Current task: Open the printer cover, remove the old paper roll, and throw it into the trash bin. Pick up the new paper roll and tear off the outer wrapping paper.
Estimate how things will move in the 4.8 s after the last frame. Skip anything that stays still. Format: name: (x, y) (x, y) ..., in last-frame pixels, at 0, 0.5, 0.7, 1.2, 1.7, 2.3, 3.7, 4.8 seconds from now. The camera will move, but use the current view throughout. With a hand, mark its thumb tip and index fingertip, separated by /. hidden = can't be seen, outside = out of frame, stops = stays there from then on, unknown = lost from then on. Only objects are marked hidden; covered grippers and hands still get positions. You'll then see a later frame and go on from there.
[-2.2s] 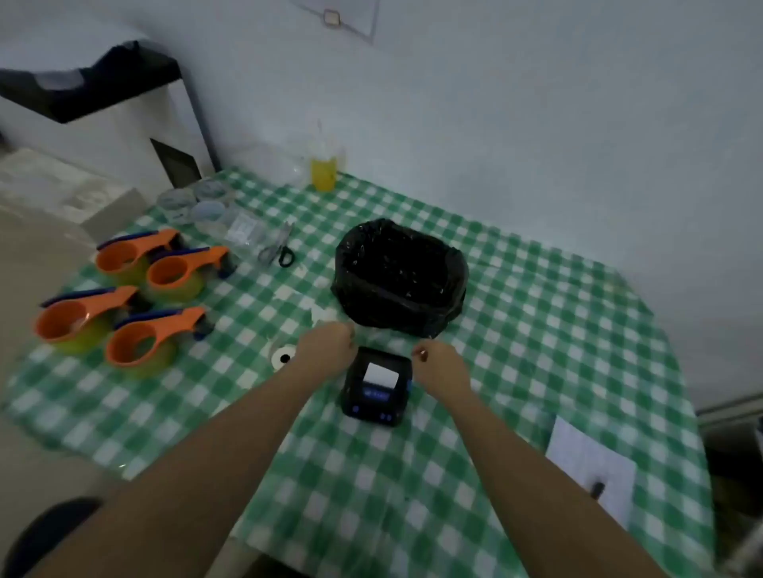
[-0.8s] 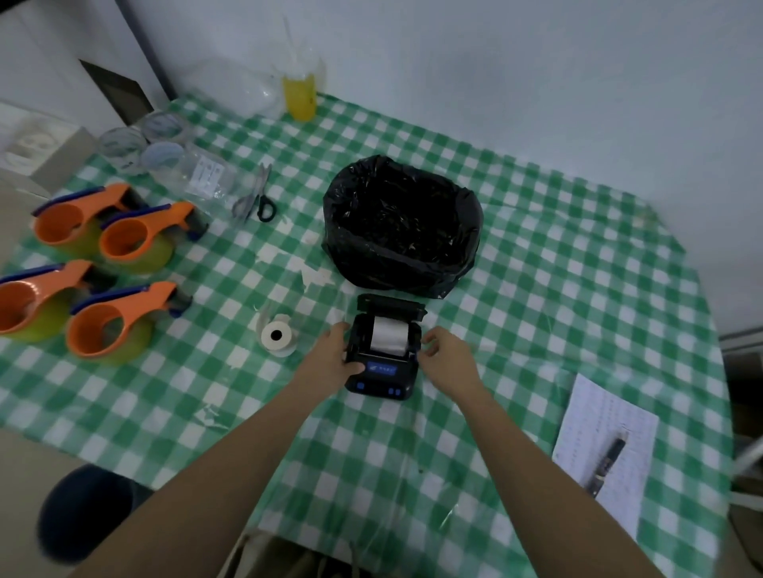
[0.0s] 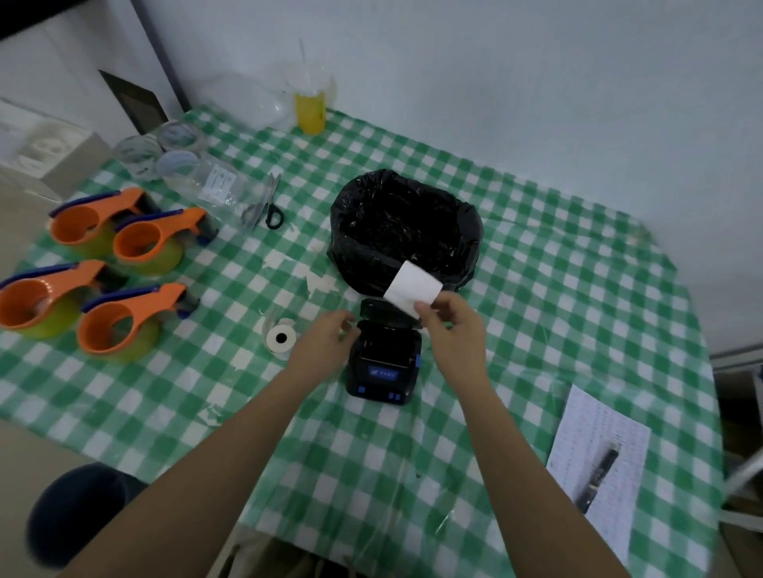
small used paper roll: (412, 290) (399, 239) stops
new white paper roll: (281, 340) (285, 334) (287, 332) (283, 338) (286, 335) (327, 314) (358, 291) (367, 277)
left hand: (357, 327)/(353, 316) (316, 307)/(316, 299) (304, 340)/(289, 312) (291, 358)/(274, 322) (296, 350)/(281, 326) (330, 317)/(322, 294) (356, 280)/(358, 266) (364, 266)/(368, 257)
right hand: (420, 303)/(420, 305) (415, 232)/(421, 215) (380, 263)/(375, 247) (355, 312)/(347, 298) (343, 326)/(335, 316) (349, 296)/(346, 299) (379, 273)/(372, 276) (389, 255)/(382, 248)

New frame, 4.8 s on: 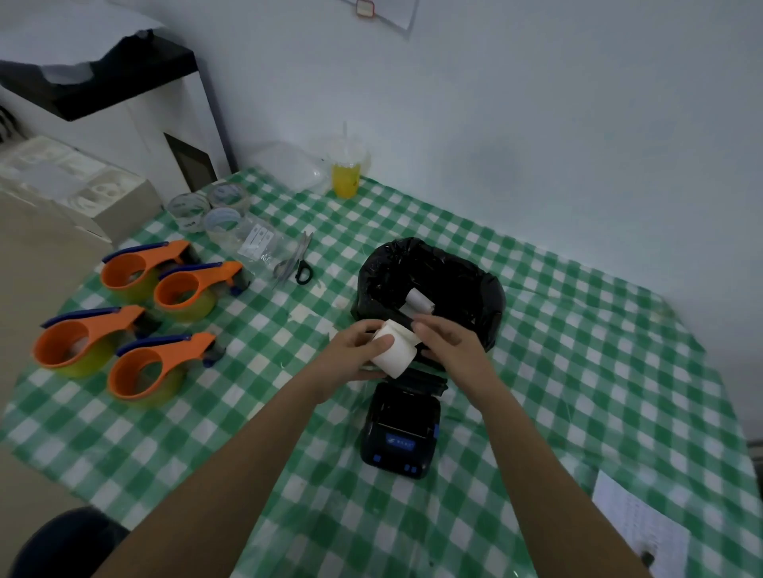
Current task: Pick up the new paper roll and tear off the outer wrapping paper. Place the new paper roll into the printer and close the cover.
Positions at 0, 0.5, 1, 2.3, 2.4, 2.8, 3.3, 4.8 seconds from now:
new white paper roll: (395, 348) (411, 374) (410, 368) (434, 354) (433, 348) (424, 349) (436, 358) (417, 408)
left hand: (392, 336)/(396, 326) (417, 360)/(402, 347) (420, 362)/(403, 337) (442, 344)/(433, 334) (450, 345)/(432, 330) (435, 351)/(432, 327) (443, 369)/(446, 345) (412, 414)/(406, 384)
right hand: (417, 326)/(410, 318) (419, 373)/(411, 363) (414, 380)/(424, 349) (414, 364)/(448, 333) (414, 360)/(449, 327) (429, 369)/(436, 315) (430, 360)/(446, 352) (421, 413)/(430, 398)

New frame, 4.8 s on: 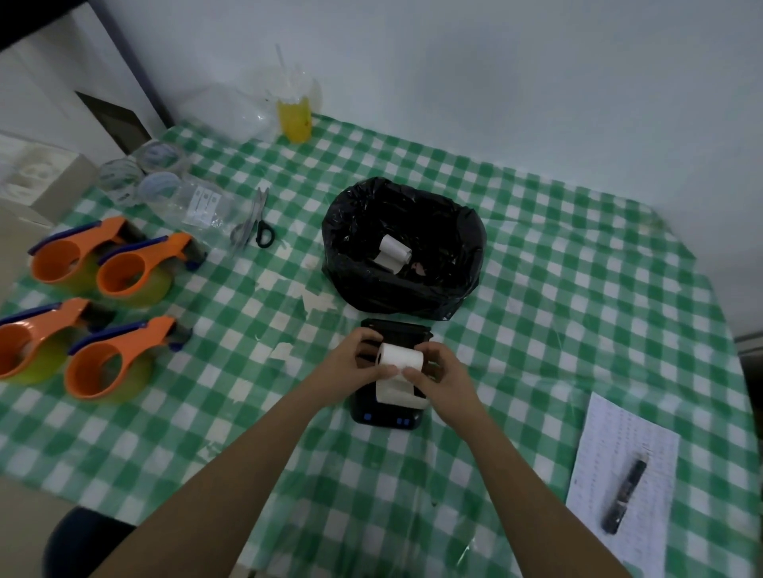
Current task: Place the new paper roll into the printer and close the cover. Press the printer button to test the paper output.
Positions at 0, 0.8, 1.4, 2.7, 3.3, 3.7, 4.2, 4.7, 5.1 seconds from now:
new white paper roll: (401, 362) (391, 369) (393, 368) hidden hidden hidden (392, 384) stops
left hand: (395, 369)/(386, 339) (382, 343)/(371, 327) (384, 333)/(378, 311) (371, 377)/(373, 352) (379, 406)/(379, 351) (379, 405)/(377, 354) (363, 421)/(368, 357) (363, 419)/(349, 361) (362, 417)/(347, 363)
right hand: (405, 367)/(413, 350) (400, 373)/(401, 345) (403, 367)/(405, 354) (400, 381)/(404, 383) (403, 398)/(404, 379) (399, 395)/(400, 368) (412, 408)/(414, 370) (414, 418)/(424, 378) (415, 418)/(423, 380)

